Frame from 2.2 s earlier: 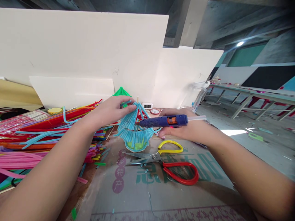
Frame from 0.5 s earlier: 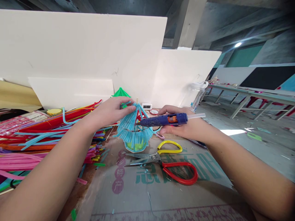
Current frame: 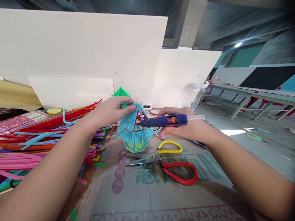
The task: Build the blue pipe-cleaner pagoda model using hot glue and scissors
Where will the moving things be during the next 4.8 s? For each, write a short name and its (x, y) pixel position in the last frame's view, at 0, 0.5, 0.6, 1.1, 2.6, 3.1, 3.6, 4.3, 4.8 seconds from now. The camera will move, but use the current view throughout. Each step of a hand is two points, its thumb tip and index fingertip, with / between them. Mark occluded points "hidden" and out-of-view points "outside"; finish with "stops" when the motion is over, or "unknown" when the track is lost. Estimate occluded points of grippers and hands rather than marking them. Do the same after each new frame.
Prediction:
dark blue hot glue gun: (165, 121) (165, 120) (165, 120) (166, 119) (171, 108) (160, 106) (154, 112) (159, 111) (170, 110)
long light blue pipe cleaner: hidden hidden hidden hidden hidden hidden (103, 128) (172, 140) (197, 167)
left hand: (137, 106)/(135, 108) (137, 107)/(135, 108) (137, 107)/(135, 107) (137, 107)/(136, 107) (137, 108)/(137, 107) (137, 105)/(136, 104) (111, 67)/(120, 77) (146, 90)/(146, 95) (142, 101)/(141, 102)
right hand: (157, 133)/(155, 118) (157, 132)/(157, 120) (158, 132)/(157, 120) (159, 131)/(159, 121) (164, 119)/(166, 113) (159, 109)/(159, 108) (158, 115)/(160, 111) (151, 121)/(152, 127) (172, 113)/(170, 121)

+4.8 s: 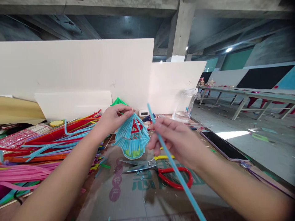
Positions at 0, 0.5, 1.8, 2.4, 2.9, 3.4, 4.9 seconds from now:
blue pipe-cleaner pagoda: (133, 136) (137, 131) (135, 132) (136, 133) (135, 133) stops
long light blue pipe cleaner: (174, 167) (173, 166) (165, 172) (167, 173) (165, 173) (164, 172) (144, 176)
left hand: (134, 112)/(134, 112) (134, 111)/(132, 112) (136, 114)/(135, 115) (136, 114)/(134, 115) (134, 113)/(133, 114) (135, 113)/(134, 115) (136, 119)/(135, 115)
right hand: (153, 122)/(154, 129) (145, 131)/(147, 134) (143, 135)/(144, 138) (143, 133)/(144, 137) (143, 142)/(145, 139) (140, 142)/(142, 140) (162, 140)/(158, 142)

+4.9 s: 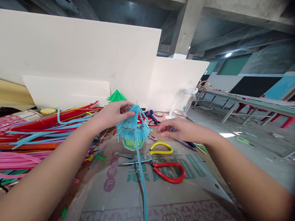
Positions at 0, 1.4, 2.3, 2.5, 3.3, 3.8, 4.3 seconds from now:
red and yellow scissors: (151, 159) hidden (176, 141) (174, 140) (170, 143) (169, 143) (174, 155)
long light blue pipe cleaner: (141, 169) (132, 164) (132, 166) (132, 166) (135, 172) (133, 172) (129, 170)
left hand: (136, 112)/(136, 109) (136, 109)/(134, 104) (138, 109)/(136, 105) (138, 110)/(136, 105) (148, 125)/(145, 107) (143, 124)/(145, 105) (140, 121)/(138, 103)

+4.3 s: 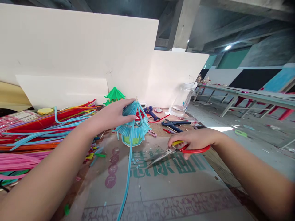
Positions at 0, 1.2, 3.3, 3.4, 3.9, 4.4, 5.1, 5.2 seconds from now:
red and yellow scissors: (174, 150) (153, 148) hidden (171, 136) (170, 138) (167, 139) (155, 147) (153, 148)
long light blue pipe cleaner: (130, 166) (128, 163) (134, 167) (134, 167) (134, 168) (135, 194) stops
left hand: (139, 117)/(136, 99) (134, 121)/(134, 100) (140, 111)/(142, 101) (141, 112)/(143, 102) (144, 113)/(147, 103) (141, 112)/(145, 102) (134, 112)/(135, 104) (136, 115)/(135, 104)
right hand: (185, 158)/(171, 149) (136, 124)/(137, 124) unknown

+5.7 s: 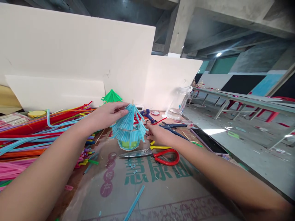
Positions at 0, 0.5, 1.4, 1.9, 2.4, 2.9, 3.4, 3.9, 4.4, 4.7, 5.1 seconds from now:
blue pipe-cleaner pagoda: (130, 128) (128, 128) (129, 129) (131, 129) (131, 129) (131, 129) (132, 128) (133, 129) (134, 131) stops
small pink metal clippers: (148, 133) (147, 130) (144, 122) (144, 123) (145, 122) (145, 122) (145, 123) (145, 123) (147, 126) stops
left hand: (129, 111)/(131, 104) (129, 111)/(131, 105) (134, 113)/(135, 107) (135, 114)/(137, 106) (135, 114)/(139, 107) (135, 114)/(139, 106) (136, 115)/(140, 106) (137, 116)/(142, 107) (139, 118)/(146, 109) stops

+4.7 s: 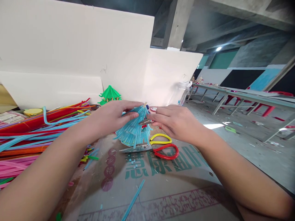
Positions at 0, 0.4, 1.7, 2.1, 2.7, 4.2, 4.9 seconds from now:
small pink metal clippers: (147, 122) (147, 122) (148, 121) (148, 121) (146, 122) (146, 117) (148, 115)
left hand: (139, 114)/(147, 105) (139, 113)/(146, 105) (139, 112)/(144, 103) (139, 112)/(144, 102) (139, 112)/(145, 104) (133, 108)/(133, 103) (135, 111)/(135, 103)
right hand: (153, 124)/(148, 119) (154, 124)/(149, 118) (156, 122)/(148, 118) (156, 122)/(149, 119) (154, 124)/(148, 120) (149, 121)/(146, 115) (152, 116)/(147, 112)

